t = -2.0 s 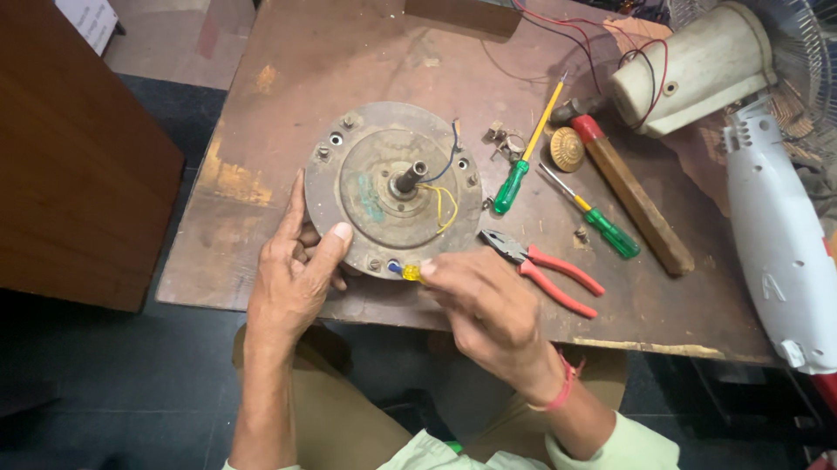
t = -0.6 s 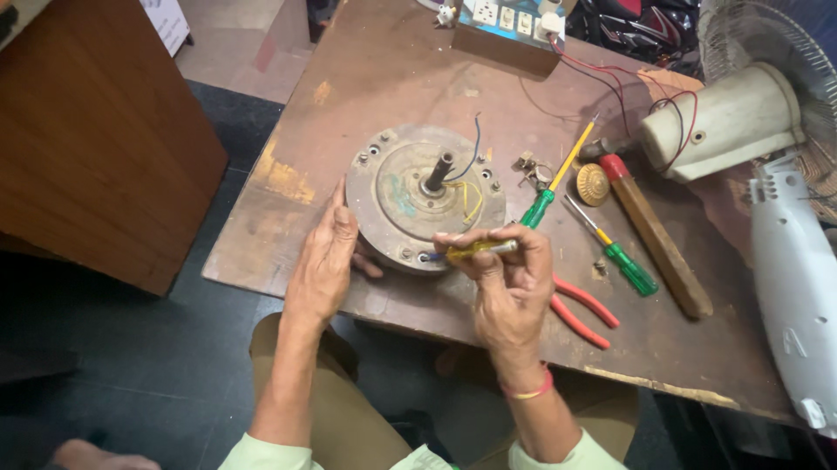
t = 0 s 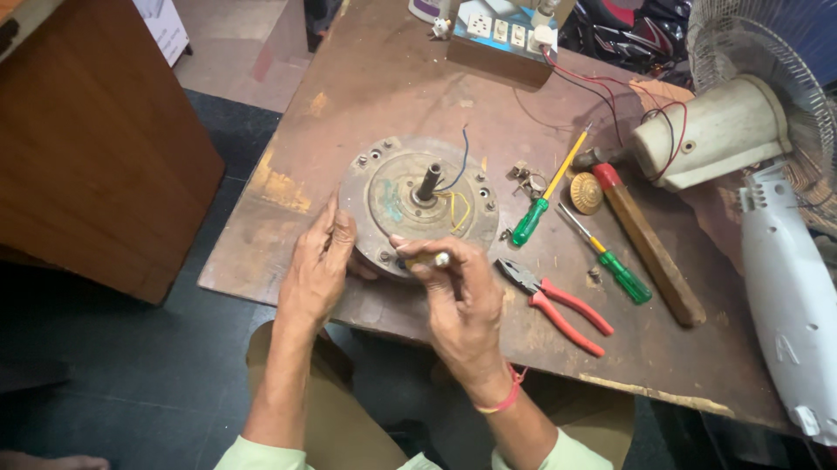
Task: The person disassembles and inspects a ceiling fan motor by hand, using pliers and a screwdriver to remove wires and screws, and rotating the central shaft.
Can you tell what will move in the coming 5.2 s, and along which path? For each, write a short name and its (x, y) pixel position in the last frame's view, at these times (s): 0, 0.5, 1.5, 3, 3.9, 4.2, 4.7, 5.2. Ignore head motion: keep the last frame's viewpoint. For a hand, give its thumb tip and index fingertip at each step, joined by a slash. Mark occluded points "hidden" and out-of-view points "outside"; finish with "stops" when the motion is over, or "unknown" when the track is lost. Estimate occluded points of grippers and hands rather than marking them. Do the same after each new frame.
round ceiling fan motor: (418, 208) (418, 212) (416, 215) (415, 222) (406, 223) (408, 222) (417, 218) (410, 221)
small yellow tester screwdriver: (422, 262) (431, 246) (504, 202) (496, 188) (489, 199) (494, 202) (510, 227) (509, 215)
left hand: (346, 212)/(346, 184) (344, 215)/(344, 182) (313, 185)/(354, 168) (332, 205)/(348, 177) (338, 179)/(345, 163) (352, 183)/(346, 157) (347, 189)/(336, 171) (347, 197)/(332, 186)
right hand: (424, 268)/(426, 247) (429, 248)/(430, 217) (490, 203)/(493, 189) (478, 175)/(481, 177) (471, 179)/(473, 180) (478, 178)/(477, 181) (501, 195)/(498, 188) (494, 198)/(484, 190)

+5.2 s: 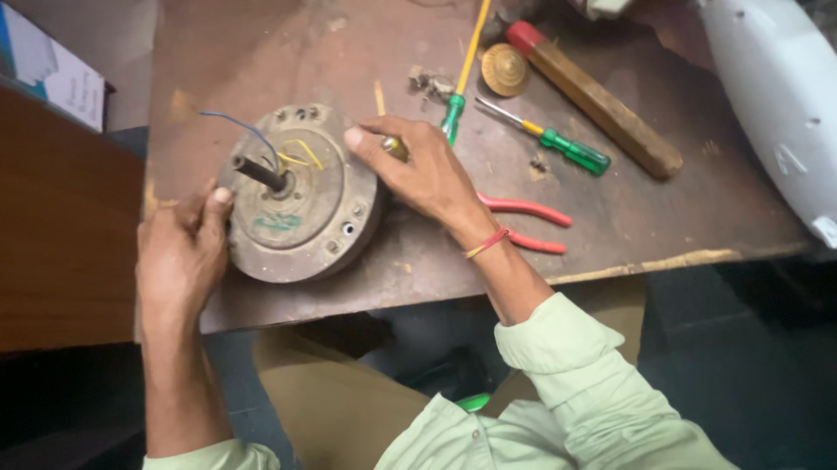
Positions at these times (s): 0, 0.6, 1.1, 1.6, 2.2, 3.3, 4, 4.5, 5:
round ceiling fan motor: (298, 195) (301, 185) (293, 192) (167, 235) (168, 278) (235, 232) stops
small yellow tester screwdriver: (394, 148) (430, 216) (415, 206) (392, 236) (418, 197) (406, 204) (440, 193) (376, 240) (369, 258)
dark olive cloth rag: hidden hidden hidden (321, 190) (347, 176) stops
left hand: (224, 193)/(213, 184) (218, 189)/(207, 176) (281, 178)/(260, 178) (170, 232)/(187, 220) (126, 285)/(145, 281) (248, 218)/(203, 193) (209, 206)/(202, 216) (209, 200)/(198, 218) (211, 200)/(197, 225)
right hand: (353, 140)/(362, 127) (391, 199)/(391, 208) (391, 204)/(373, 207) (341, 223)/(336, 189) (369, 185)/(359, 163) (366, 201)/(371, 193) (422, 198)/(419, 163) (395, 247)/(357, 221) (333, 255)/(322, 213)

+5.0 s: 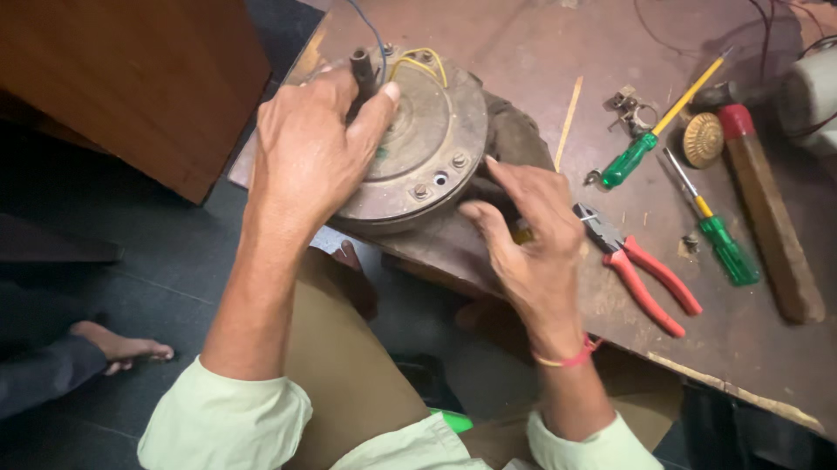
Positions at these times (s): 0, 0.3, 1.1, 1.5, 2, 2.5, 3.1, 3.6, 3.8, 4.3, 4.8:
round ceiling fan motor: (392, 137) (388, 140) (380, 157) (371, 162) (372, 162) (378, 165) (379, 158) (384, 150) (387, 153) (381, 157) (378, 162)
left hand: (394, 89)/(352, 108) (396, 95)/(357, 110) (393, 138)/(365, 81) (402, 162)/(380, 94) (398, 140)/(384, 98) (405, 158)/(389, 112) (408, 144)/(390, 94) (408, 136)/(398, 100) (415, 138)/(402, 96) (409, 139)/(386, 103) (402, 145)/(382, 103)
right hand: (466, 211)/(490, 163) (464, 202)/(488, 156) (471, 223)/(485, 173) (455, 242)/(481, 185) (444, 249)/(475, 185) (451, 247)/(478, 185) (449, 245)/(480, 182) (455, 236)/(486, 175) (459, 238)/(485, 174) (455, 239)/(480, 185) (454, 246)/(478, 191)

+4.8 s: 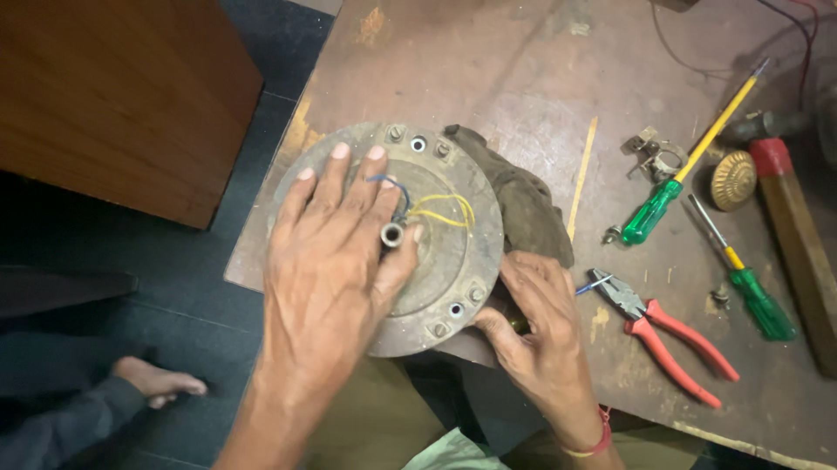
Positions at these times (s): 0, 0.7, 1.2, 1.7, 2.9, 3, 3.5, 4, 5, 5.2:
round ceiling fan motor: (386, 239) (395, 233) hidden hidden (401, 232) (400, 230) (391, 228) (385, 230) (387, 237) (389, 236)
left hand: (410, 231)/(386, 183) (407, 207)/(380, 187) unknown
right hand: (471, 314)/(495, 256) (472, 299)/(501, 237) (461, 288)/(509, 226) (463, 285)/(499, 228) (469, 305)/(510, 239) (467, 309)/(511, 240) (466, 298)/(494, 239) (449, 308)/(482, 246) (462, 316)/(485, 262) (469, 315)/(485, 264)

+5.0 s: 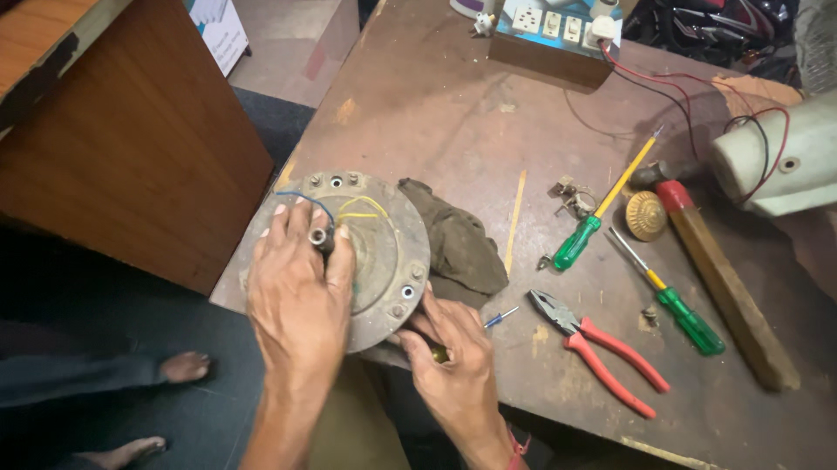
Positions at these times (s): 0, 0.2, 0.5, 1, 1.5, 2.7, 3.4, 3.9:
round ceiling fan motor: (339, 262) (340, 262) (340, 264) (345, 261) (347, 261) (351, 257) (396, 256) (395, 257)
left hand: (341, 233)/(312, 211) (351, 238)/(325, 214) (359, 242)/(327, 214) (360, 248)/(331, 223) (366, 248)/(338, 220) (299, 167)/(324, 201) (333, 185)/(323, 239) (333, 184)/(315, 240)
right hand: (409, 337)/(424, 285) (416, 336)/(427, 289) (427, 329)/(437, 292) (435, 284)/(443, 253) (423, 245)/(440, 256) (428, 247)/(434, 244) (466, 199)/(473, 226) (463, 190)/(472, 230)

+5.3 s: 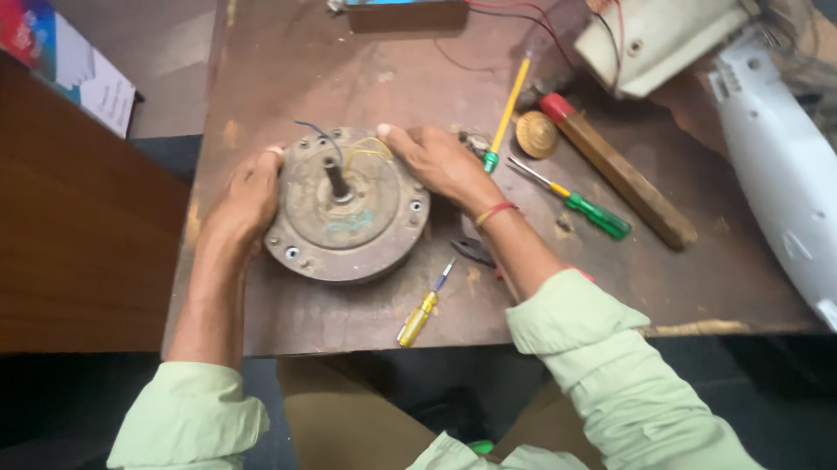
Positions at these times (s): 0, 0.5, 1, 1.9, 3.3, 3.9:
small metal screw: (463, 196) (463, 196) (463, 196) (404, 210) hidden hidden
left hand: (270, 148)/(279, 167) (292, 143)/(290, 153) (290, 158)/(286, 139) (290, 146)/(282, 136) (289, 146)/(296, 157) (286, 145)/(294, 149)
right hand: (383, 132)/(412, 167) (387, 129)/(414, 169) (435, 158)/(438, 161) (411, 209)/(404, 200) (419, 218)/(397, 225) (430, 209)/(402, 221)

